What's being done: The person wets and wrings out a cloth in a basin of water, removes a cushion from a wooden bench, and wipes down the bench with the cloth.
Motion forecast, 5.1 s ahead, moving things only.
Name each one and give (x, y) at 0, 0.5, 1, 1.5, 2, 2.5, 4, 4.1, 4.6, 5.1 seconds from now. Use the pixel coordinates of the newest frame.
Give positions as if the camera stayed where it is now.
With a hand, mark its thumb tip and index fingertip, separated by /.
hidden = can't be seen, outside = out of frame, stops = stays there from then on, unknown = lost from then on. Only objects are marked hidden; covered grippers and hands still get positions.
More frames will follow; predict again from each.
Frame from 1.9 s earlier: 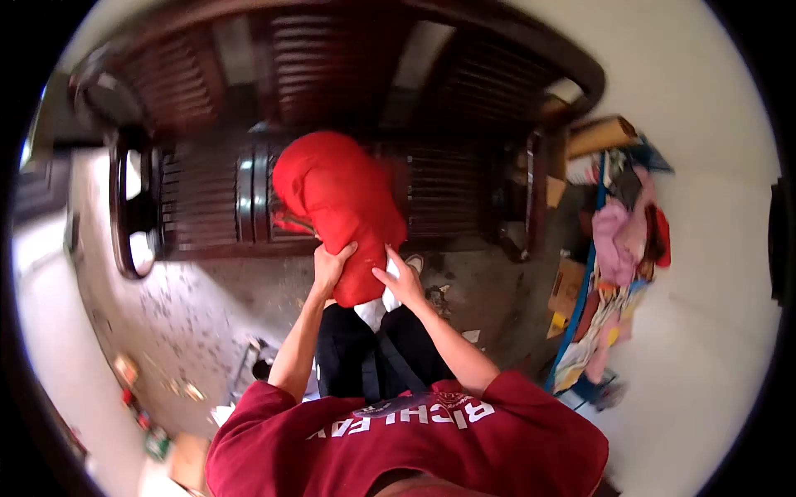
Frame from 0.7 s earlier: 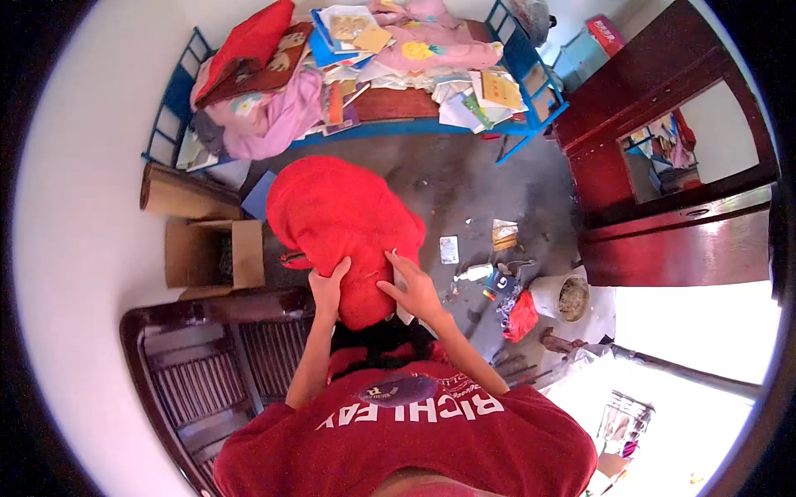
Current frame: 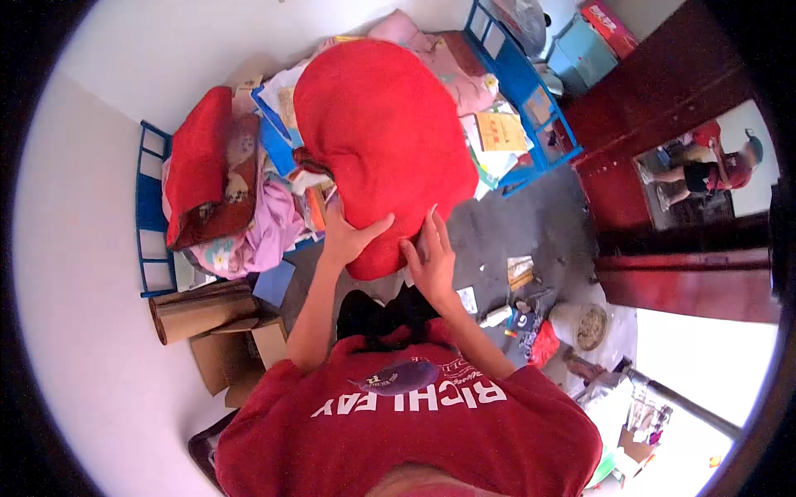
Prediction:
red cushion: (383, 147) (389, 95) (389, 95) (389, 95) hidden hidden hidden hidden hidden hidden
white cloth: (416, 287) (401, 144) (406, 219) (393, 325) (378, 426) (427, 492) outside outside outside outside
left hand: (388, 215)/(367, 188) (322, 100)/(317, 101) outside (221, 160)/(621, 195) outside (429, 484)/(422, 478) outside outside outside outside
right hand: (404, 242)/(428, 209) (394, 126)/(401, 106) (416, 199)/(432, 188) (417, 320)/(437, 323) (392, 435)/(401, 441) outside outside outside outside outside

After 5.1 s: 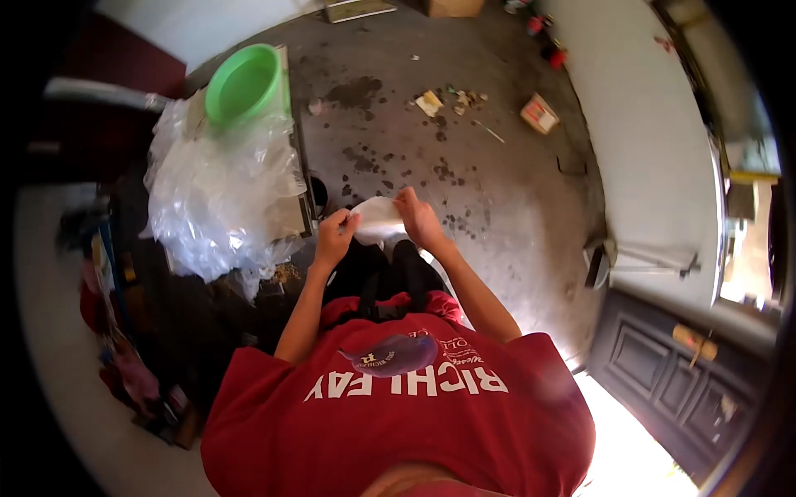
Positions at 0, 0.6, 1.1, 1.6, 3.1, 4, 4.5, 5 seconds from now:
white cloth: (378, 217) (281, 125) (227, 82) (245, 100) (250, 90) (253, 92) (254, 92) (242, 88)
left hand: (360, 217)/(346, 226) (263, 125)/(263, 140) (222, 91)/(220, 93) (253, 100)/(253, 102) (239, 100)/(245, 95) (252, 97)/(258, 105) (249, 104)/(257, 113) (235, 97)/(241, 95)
right hand: (397, 204)/(401, 198) (291, 112)/(299, 106) (243, 72)/(246, 67) (268, 96)/(255, 93) (245, 88)/(247, 88) (253, 90)/(246, 86) (253, 89)/(253, 92) (239, 87)/(235, 84)

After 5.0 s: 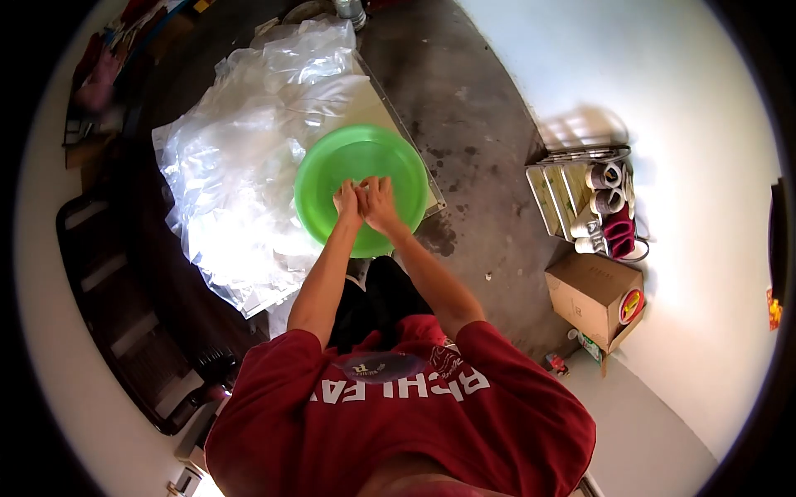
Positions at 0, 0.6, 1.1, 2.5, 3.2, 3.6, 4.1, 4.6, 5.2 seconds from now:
white cloth: (359, 189) (372, 188) (372, 174) (362, 191) (364, 196) (355, 189) (363, 201) (363, 188) (369, 192)
left hand: (348, 178)/(356, 180) (359, 173)/(364, 184) (343, 189)/(344, 189) (349, 176)/(356, 182) (354, 171)/(362, 181) (339, 195)/(339, 199) (337, 193)/(333, 196) (356, 178)/(362, 184) (365, 178)/(363, 187)
right hand: (355, 195)/(358, 184) (368, 183)/(374, 186) (377, 193)/(381, 169) (360, 185)/(369, 184) (363, 178)/(369, 183) (363, 196)/(367, 188) (365, 200)/(364, 192) (358, 191)/(358, 186) (368, 185)/(371, 185)

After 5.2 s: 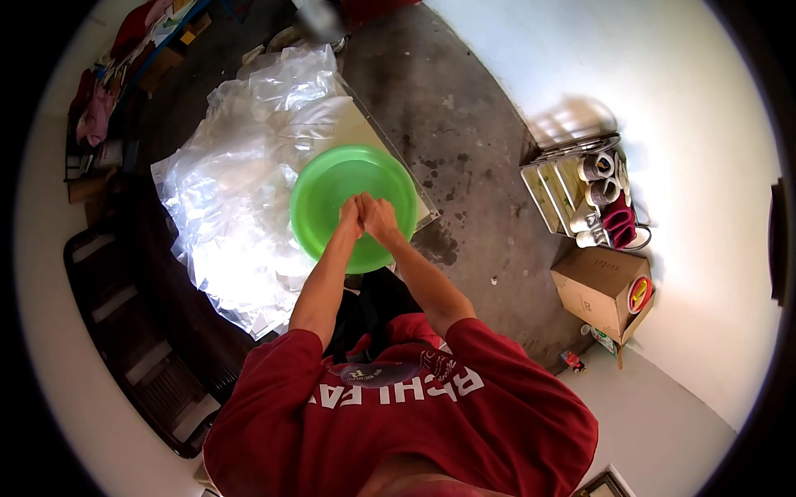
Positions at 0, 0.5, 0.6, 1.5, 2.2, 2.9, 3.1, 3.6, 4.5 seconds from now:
white cloth: (361, 209) (356, 211) (335, 213) (279, 413) (250, 415) (198, 402) (196, 405) (191, 399) (182, 393)
left hand: (356, 196)/(355, 204) (350, 193)/(357, 202) (321, 203)/(332, 206) (282, 417)/(290, 415) (248, 424)/(261, 425) (203, 414)/(209, 414) (207, 417)/(211, 417) (211, 414)/(216, 412) (188, 408)/(192, 407)
right hand: (359, 203)/(362, 202) (353, 199)/(358, 205) (336, 208)/(344, 212) (273, 411)/(271, 405) (237, 411)/(236, 405) (181, 390)/(188, 390) (184, 404)/(184, 401) (175, 399)/(177, 393) (173, 377)/(168, 375)

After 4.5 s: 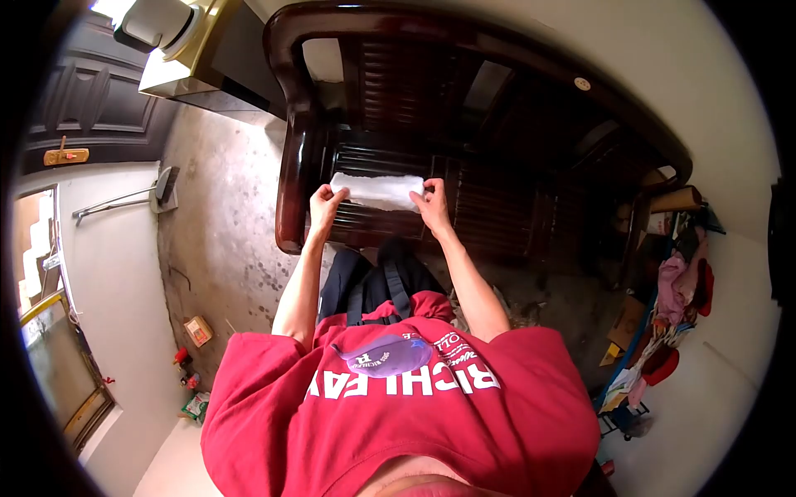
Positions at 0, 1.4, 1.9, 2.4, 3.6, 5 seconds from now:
white cloth: (378, 191) (358, 148) (358, 81) (357, 80) (460, 76) (457, 77)
left hand: (346, 189)/(342, 192) (344, 139)/(355, 144) (337, 94)/(338, 98) (359, 83)/(358, 88) (469, 79)/(468, 82) (462, 81)/(461, 83)
right hand: (412, 193)/(424, 183) (372, 157)/(379, 147) (363, 88)/(370, 87) (364, 84)/(370, 83) (476, 79)/(479, 84) (467, 81)/(471, 82)

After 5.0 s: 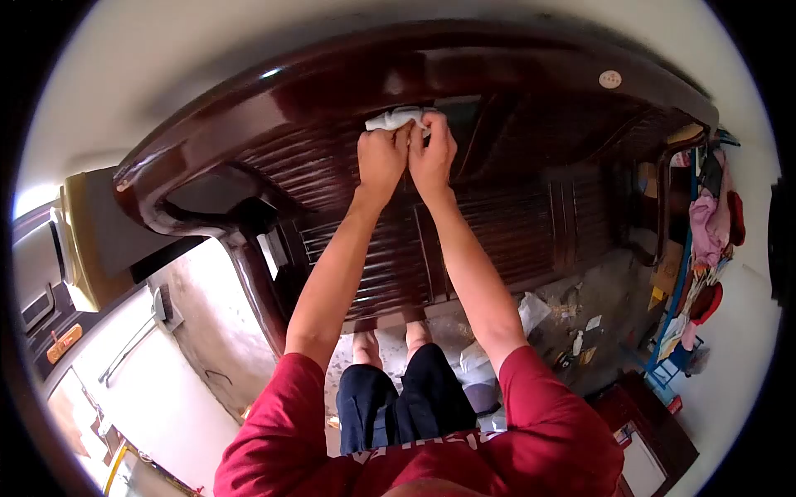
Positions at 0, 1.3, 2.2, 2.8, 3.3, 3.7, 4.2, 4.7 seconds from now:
white cloth: (398, 121) (285, 169) (383, 150) (410, 160) (397, 192) (381, 155) (309, 174) (295, 195)
left hand: (409, 123)/(409, 123) (291, 171)/(292, 176) (390, 157)/(378, 164) (417, 163)/(407, 172) (405, 197)/(397, 200) (390, 158)/(381, 170) (318, 174)/(310, 190) (304, 193)/(300, 204)
right hand: (417, 121)/(424, 123) (296, 172)/(297, 166) (396, 159)/(402, 154) (422, 167)/(426, 165) (412, 188)/(417, 190) (402, 154)/(406, 157) (324, 179)/(330, 182) (306, 203)/(312, 201)

